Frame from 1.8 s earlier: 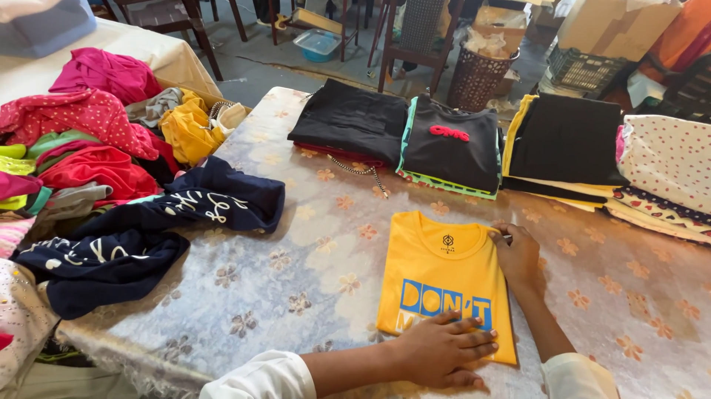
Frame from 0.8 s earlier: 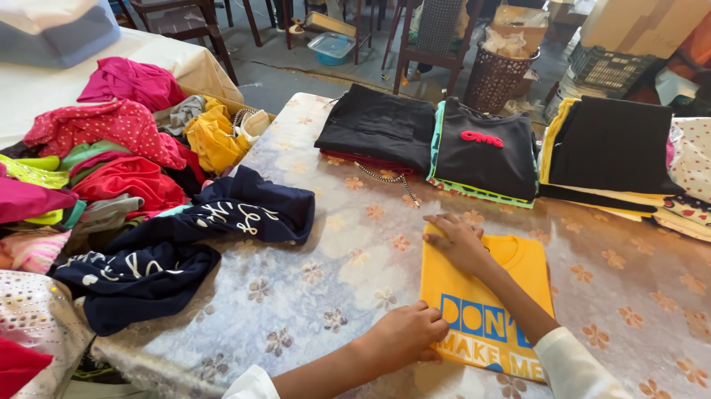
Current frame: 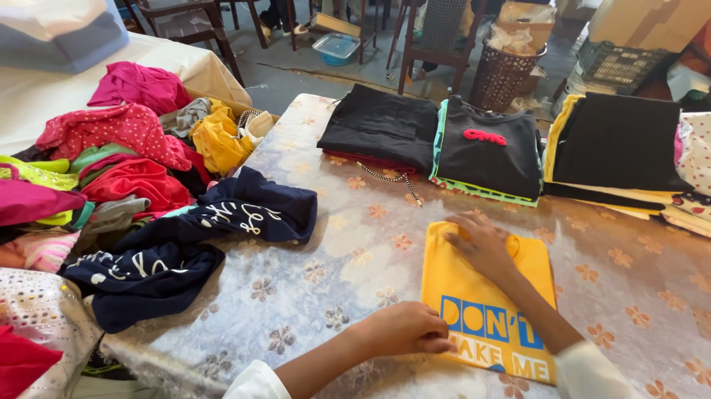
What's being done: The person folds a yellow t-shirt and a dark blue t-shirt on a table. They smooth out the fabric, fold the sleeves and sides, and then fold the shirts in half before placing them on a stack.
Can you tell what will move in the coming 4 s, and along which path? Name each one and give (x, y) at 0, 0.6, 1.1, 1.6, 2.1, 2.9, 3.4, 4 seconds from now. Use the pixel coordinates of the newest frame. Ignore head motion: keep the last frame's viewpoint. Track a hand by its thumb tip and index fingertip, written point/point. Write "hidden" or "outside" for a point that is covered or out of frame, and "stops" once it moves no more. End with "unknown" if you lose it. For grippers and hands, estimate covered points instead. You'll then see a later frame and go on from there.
yellow printed t-shirt: (484, 299) (489, 306) (487, 303) (488, 306) (487, 289) (488, 285) (515, 140) (487, 141)
left hand: (445, 347)/(434, 341) (427, 252)/(410, 255) (429, 251)/(415, 239) (430, 252)/(432, 232) (425, 244)/(437, 227) (429, 256)/(437, 230) (452, 144)/(464, 107) (423, 161)/(426, 148)
right hand: (449, 235)/(451, 221) (531, 265)/(539, 264) (531, 258)/(542, 261) (529, 260)/(536, 253) (535, 257)/(536, 241) (533, 260)/(543, 232) (562, 145)/(573, 110) (529, 169)/(526, 158)

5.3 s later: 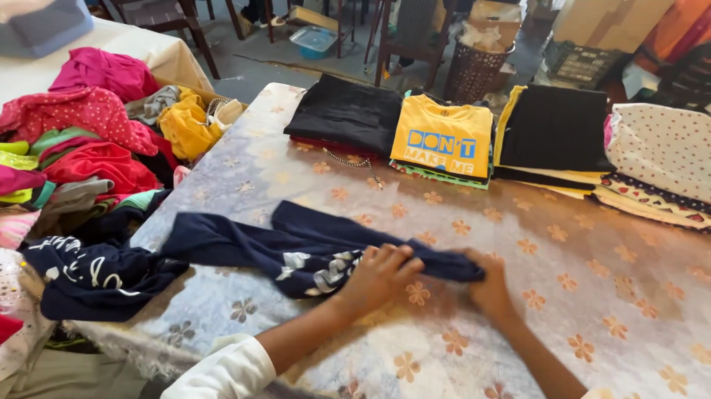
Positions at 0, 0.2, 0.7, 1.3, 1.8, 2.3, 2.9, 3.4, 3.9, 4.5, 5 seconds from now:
navy t-shirt with white script: (322, 253) (399, 241) (474, 243) (498, 282) (437, 233) (457, 222) (454, 207) (422, 190) (457, 142) (424, 275) (406, 261)
left hand: (408, 276)/(420, 261) (384, 258)/(399, 232) (374, 259)/(379, 230) (352, 204)/(352, 184) (371, 298)/(383, 258) (354, 281)/(380, 275) (326, 168)/(330, 160) (315, 133)/(325, 127) (301, 147)/(312, 136) (287, 221)/(295, 228) (351, 160)/(342, 153)
right hand: (467, 272)/(453, 254) (524, 252)/(512, 232) (658, 235)/(634, 225) (693, 225)/(680, 221) (525, 298)/(512, 270) (613, 164)/(660, 135) (635, 225)/(642, 220) (567, 209)/(561, 206) outside (571, 296)/(551, 304) (515, 179)/(527, 181)

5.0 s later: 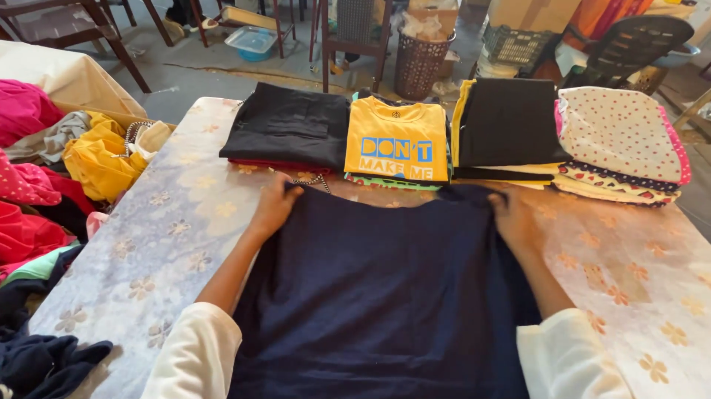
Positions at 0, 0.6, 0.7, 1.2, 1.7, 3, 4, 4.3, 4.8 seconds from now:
navy t-shirt with white script: (383, 299) (400, 286) (410, 296) (410, 296) (410, 306) (412, 281) (414, 310) (403, 310) (395, 318)
left hand: (306, 195)/(295, 188) (273, 181)/(254, 167) (269, 215)/(262, 190) outside/(238, 383) outside/(229, 398) (262, 366)/(267, 338) (278, 364)/(291, 322) (251, 281)/(246, 250) (329, 300)/(330, 265)
right hand: (489, 196)/(500, 196) (537, 209)/(548, 206) (582, 237)/(589, 227) outside outside (589, 394)/(579, 374) (506, 216)/(481, 238) (497, 197)/(498, 183) (463, 286)/(462, 254)

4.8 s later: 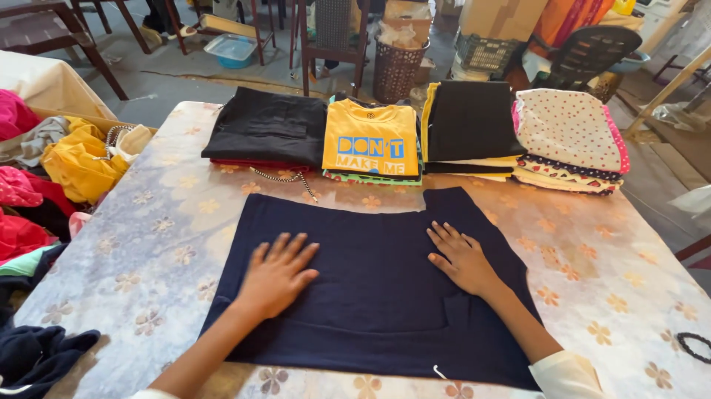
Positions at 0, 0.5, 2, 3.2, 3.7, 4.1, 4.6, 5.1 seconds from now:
left hand: (312, 274)/(312, 243) (262, 273)/(257, 256) (241, 342)/(245, 327) (210, 350)/(226, 338) (219, 339)/(232, 317) (227, 315)/(230, 296) (243, 364)/(253, 342) (230, 352)/(224, 311)
right hand: (431, 257)/(430, 231) (432, 258)/(431, 231) (434, 257)/(433, 231) (433, 258)/(432, 231) (436, 258)/(435, 232) (426, 267)/(423, 242) (367, 369)/(347, 339) (353, 380)/(329, 343)

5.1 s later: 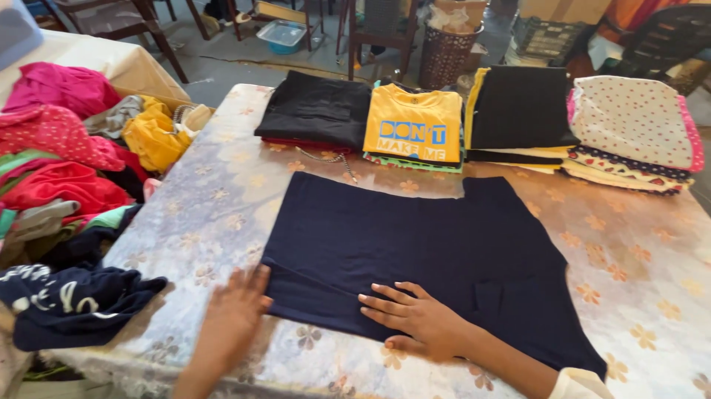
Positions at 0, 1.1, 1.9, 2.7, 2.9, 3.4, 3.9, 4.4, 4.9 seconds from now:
navy t-shirt with white script: (420, 260) (415, 268) (413, 277) (418, 289) (415, 289) (414, 286) (414, 291) (406, 284) (408, 283)
left hand: (274, 308)/(270, 271) (366, 204)/(362, 190) (331, 203)/(334, 186) (299, 213)/(300, 221) (328, 209)/(328, 191) (319, 206)/(303, 199) (331, 198)/(324, 176) (402, 214)/(397, 193) (298, 201)/(292, 190)
right hand: (385, 345)/(365, 310) (484, 204)/(476, 193) (527, 217)/(529, 201) (545, 253)/(540, 250) (514, 238)/(511, 222) (523, 239)/(530, 238) (514, 242)/(519, 234) (423, 220)/(428, 198) (425, 223)/(433, 201)

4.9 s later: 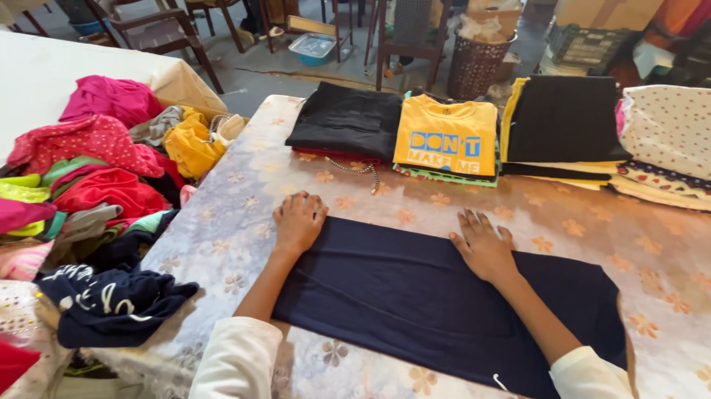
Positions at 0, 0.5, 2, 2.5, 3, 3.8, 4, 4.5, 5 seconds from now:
left hand: (324, 210)/(318, 199) (330, 208)/(315, 209) (306, 249)/(314, 227) (296, 272)/(315, 246) (343, 237)/(347, 212) (319, 230)/(315, 210) stops

